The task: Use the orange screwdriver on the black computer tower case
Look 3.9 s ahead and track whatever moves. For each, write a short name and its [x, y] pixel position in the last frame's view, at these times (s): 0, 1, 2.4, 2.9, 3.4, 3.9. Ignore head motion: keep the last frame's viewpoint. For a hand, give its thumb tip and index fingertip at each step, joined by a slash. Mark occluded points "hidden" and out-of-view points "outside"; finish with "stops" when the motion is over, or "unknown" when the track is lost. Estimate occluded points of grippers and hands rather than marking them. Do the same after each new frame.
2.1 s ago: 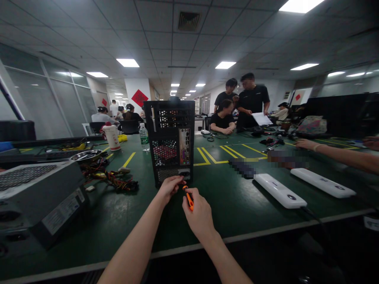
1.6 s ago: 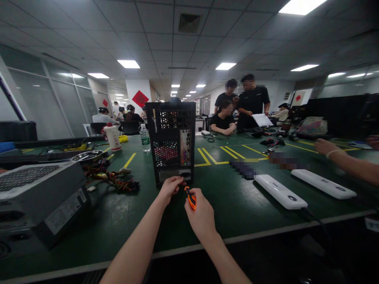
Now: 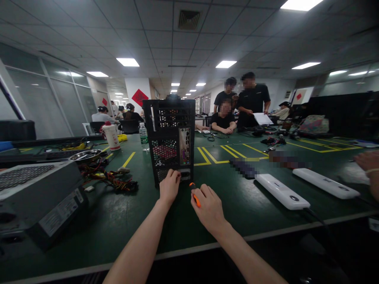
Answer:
orange and black screwdriver: [194, 193] [192, 193] [190, 194] stops
right hand: [196, 195]/[193, 195] [194, 195]/[190, 191] [191, 196]/[188, 193] [187, 203]/[184, 199] [190, 202]/[187, 201] [190, 202]/[188, 202]

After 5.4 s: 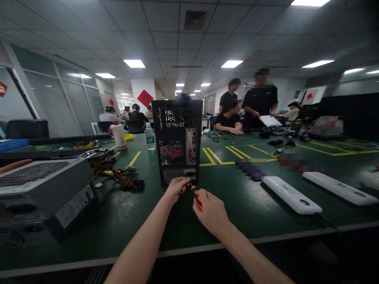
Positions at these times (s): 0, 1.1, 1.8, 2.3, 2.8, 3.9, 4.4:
right hand: [198, 200]/[196, 196] [199, 200]/[195, 197] [198, 199]/[196, 194] [192, 192]/[193, 194] stops

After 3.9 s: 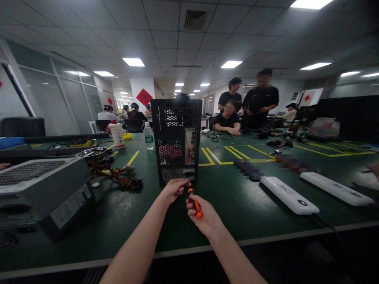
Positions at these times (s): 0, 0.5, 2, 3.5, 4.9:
right hand: [191, 195]/[191, 195] [190, 195]/[190, 196] [194, 195]/[190, 197] [194, 193]/[189, 195] [199, 195]/[196, 197]

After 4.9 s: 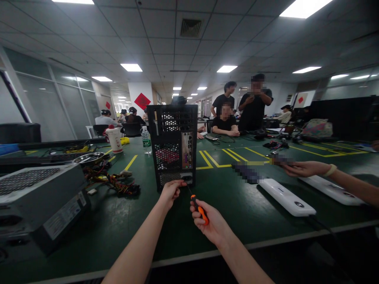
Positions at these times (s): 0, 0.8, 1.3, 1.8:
right hand: [197, 200]/[193, 202] [202, 199]/[200, 200] stops

